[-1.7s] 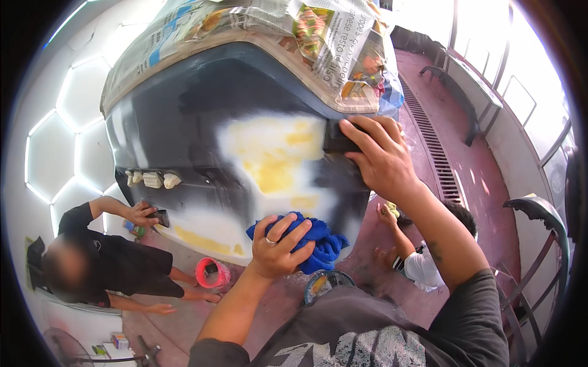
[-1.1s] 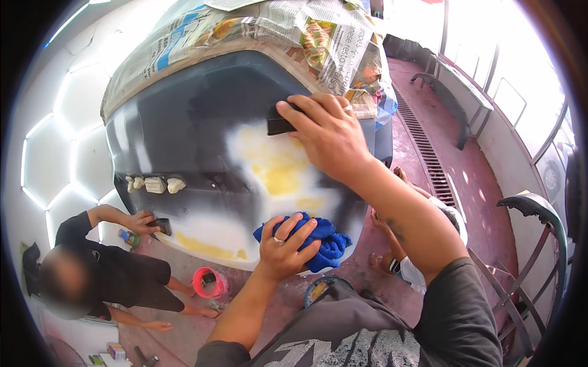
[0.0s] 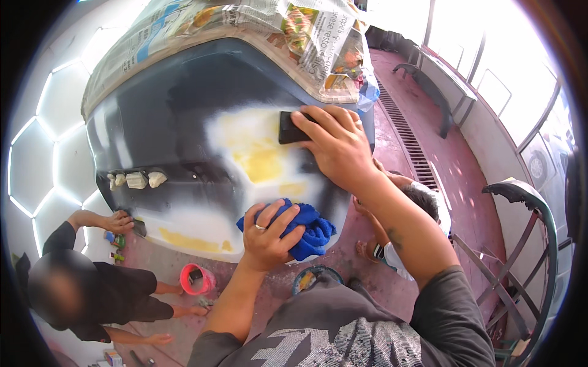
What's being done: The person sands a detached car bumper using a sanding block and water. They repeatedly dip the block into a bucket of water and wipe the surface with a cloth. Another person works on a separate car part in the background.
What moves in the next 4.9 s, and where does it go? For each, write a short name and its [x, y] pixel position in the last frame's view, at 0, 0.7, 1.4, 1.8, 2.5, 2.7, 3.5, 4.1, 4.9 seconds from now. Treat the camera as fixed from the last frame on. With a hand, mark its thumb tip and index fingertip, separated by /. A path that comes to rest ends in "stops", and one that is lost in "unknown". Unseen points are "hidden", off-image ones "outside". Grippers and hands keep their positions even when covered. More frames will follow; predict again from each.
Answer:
black sanding block: [296, 128] [262, 156] [239, 169] [373, 170] [367, 235] [364, 241] [373, 253] [347, 272] [321, 243]
blue cloth: [299, 229] [298, 228] [293, 232] [291, 231] [336, 247] [334, 254] [343, 263] [314, 279] [264, 215]
left hand: [307, 235]/[298, 229] [304, 232]/[300, 230] [306, 236]/[301, 233] [307, 234]/[301, 225] [296, 203]/[260, 154] [300, 197]/[250, 159] [310, 240]/[295, 213] [265, 270]/[278, 254] [273, 238]/[247, 169]
right hand: [305, 146]/[297, 116] [283, 169]/[261, 146] [263, 181]/[241, 155] [368, 189]/[381, 151] [371, 241]/[336, 230] [369, 245]/[333, 236] [378, 257]/[345, 248] [347, 282]/[319, 266] [318, 264]/[327, 207]

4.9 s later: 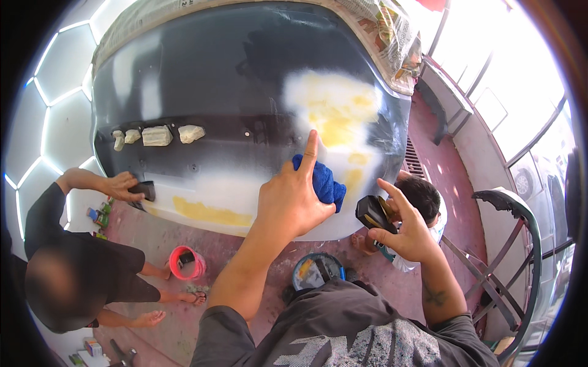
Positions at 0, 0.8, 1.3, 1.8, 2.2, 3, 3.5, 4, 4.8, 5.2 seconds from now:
black sanding block: [375, 215] [329, 142] [316, 143] [350, 158] [372, 176] [378, 242] [384, 279] [398, 286] [416, 361] outside
blue cloth: [322, 183] [321, 208] [321, 207] [323, 210] [318, 207] [326, 140] [317, 226] [382, 294] [402, 358] outside
left hand: [327, 208]/[309, 135] [326, 228]/[308, 167] [326, 229]/[307, 168] [327, 229]/[307, 168] [325, 227]/[305, 163] [355, 149]/[358, 130] [345, 245]/[355, 237] [375, 320]/[389, 280] [324, 168]/[337, 129] [313, 106]/[307, 69]
right hand: [372, 235]/[381, 182] [338, 159]/[325, 133] [327, 160]/[313, 135] [352, 170]/[342, 143] [375, 192]/[370, 163] [377, 256]/[381, 229] [370, 291]/[385, 267] [409, 288]/[394, 278] [420, 365]/[417, 358] outside

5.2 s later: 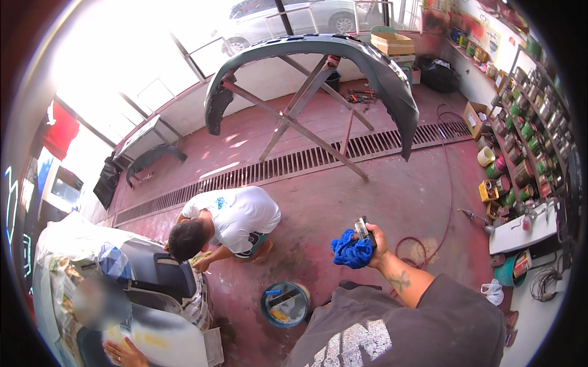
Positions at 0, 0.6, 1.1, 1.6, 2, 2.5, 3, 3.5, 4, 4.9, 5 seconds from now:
black sanding block: [364, 230] [372, 223] [382, 229] [391, 234] [459, 286] [467, 312] [476, 326] [507, 283] [537, 216] [477, 109] [474, 107]
blue cloth: [351, 250] [365, 238] [377, 246] [388, 252] [448, 303] [451, 327] [463, 336] [499, 291] [534, 222] [478, 117] [475, 115]
blue bucket of water: [285, 305] [285, 305] [285, 305] [285, 305] [285, 305] [286, 301] [303, 278] [363, 224] [404, 197] [419, 175] [421, 171]
left hand: [127, 341]/[108, 341] [173, 339]/[148, 338] [255, 359]/[254, 360] [276, 337]/[277, 342] [268, 290]/[278, 292] [271, 303]/[275, 308] [295, 274]/[292, 281] [357, 222]/[354, 225] [401, 200]/[399, 202] [418, 174]/[418, 176] [419, 168]/[420, 171]
right hand: [368, 223]/[356, 230] [377, 214]/[358, 222] [400, 222]/[395, 228] [392, 225]/[391, 240] [455, 277]/[450, 287] [465, 305]/[459, 313] [476, 315]/[471, 322] [508, 274]/[506, 277] [534, 205]/[533, 209] [474, 107]/[473, 110] [472, 105]/[470, 108]

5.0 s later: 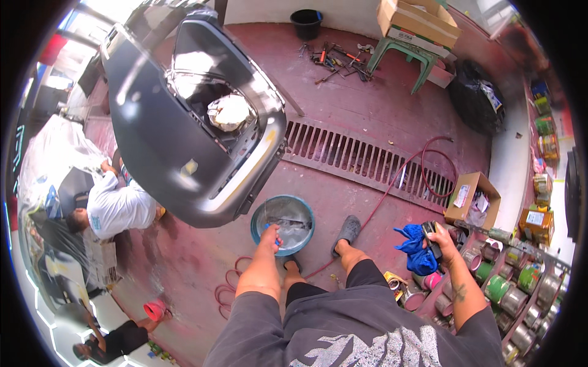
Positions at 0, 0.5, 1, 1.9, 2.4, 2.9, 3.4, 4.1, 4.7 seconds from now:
black sanding block: [432, 239] [388, 232] [323, 210] [308, 196] [312, 190] [312, 198] [309, 218] stops
blue cloth: [416, 250] [367, 240] [315, 218] [306, 191] [303, 192] [307, 193] [312, 207] stops
blue bucket of water: [283, 225] [313, 205] stops
left hand: [278, 223]/[276, 227] [309, 202]/[308, 209] [285, 208]/[274, 203] [268, 210]/[260, 204] [208, 226]/[206, 217] [217, 252]/[215, 250] [260, 307]/[260, 305] [268, 325]/[271, 320] [254, 285]/[254, 280]
right hand: [430, 234]/[427, 230] [385, 227]/[381, 221] [313, 209]/[317, 205] [310, 204]/[308, 192] [309, 197]/[315, 185] [312, 209]/[311, 191] [395, 247]/[397, 242] [383, 319]/[376, 310] [360, 303]/[359, 298]

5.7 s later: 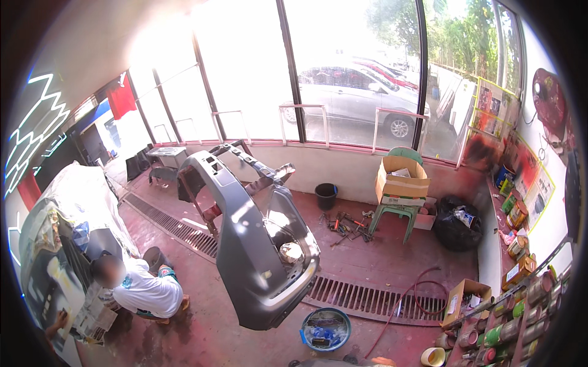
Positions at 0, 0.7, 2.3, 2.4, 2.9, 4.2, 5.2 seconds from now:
black sanding block: [321, 342] [321, 342] [321, 342] [321, 342] [321, 342] [323, 332] [325, 328]
left hand: [291, 354]/[290, 352] outside outside [250, 365]/[249, 366] outside [324, 332]/[319, 322] [318, 331]/[315, 331]
right hand: [359, 363]/[357, 359] outside outside outside [367, 360]/[370, 357] [328, 338]/[325, 328] [331, 330]/[329, 323]

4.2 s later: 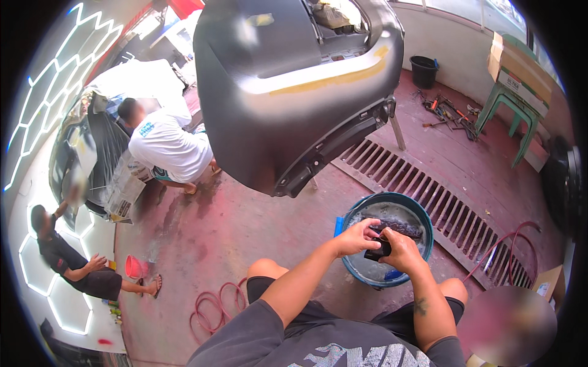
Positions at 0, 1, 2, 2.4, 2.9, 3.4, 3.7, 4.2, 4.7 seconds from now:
black sanding block: [378, 246] [384, 240] [388, 237] [383, 246] [388, 248] [419, 181] [404, 64] [402, 38] [390, 47]
left hand: [380, 246]/[379, 224] [370, 242]/[367, 240] [326, 165]/[335, 131] [343, 191]/[339, 183] [346, 151]/[356, 148] [349, 155]/[357, 162] [344, 157]/[354, 169] [341, 157]/[352, 155] [325, 153]/[343, 148]
right hand: [381, 262]/[384, 237] [392, 250]/[394, 235] [381, 247]/[387, 230] [381, 255]/[387, 239] [385, 256]/[395, 236] [413, 192]/[428, 169] [405, 78]/[421, 53] [401, 54]/[405, 32] [390, 65]/[390, 39]

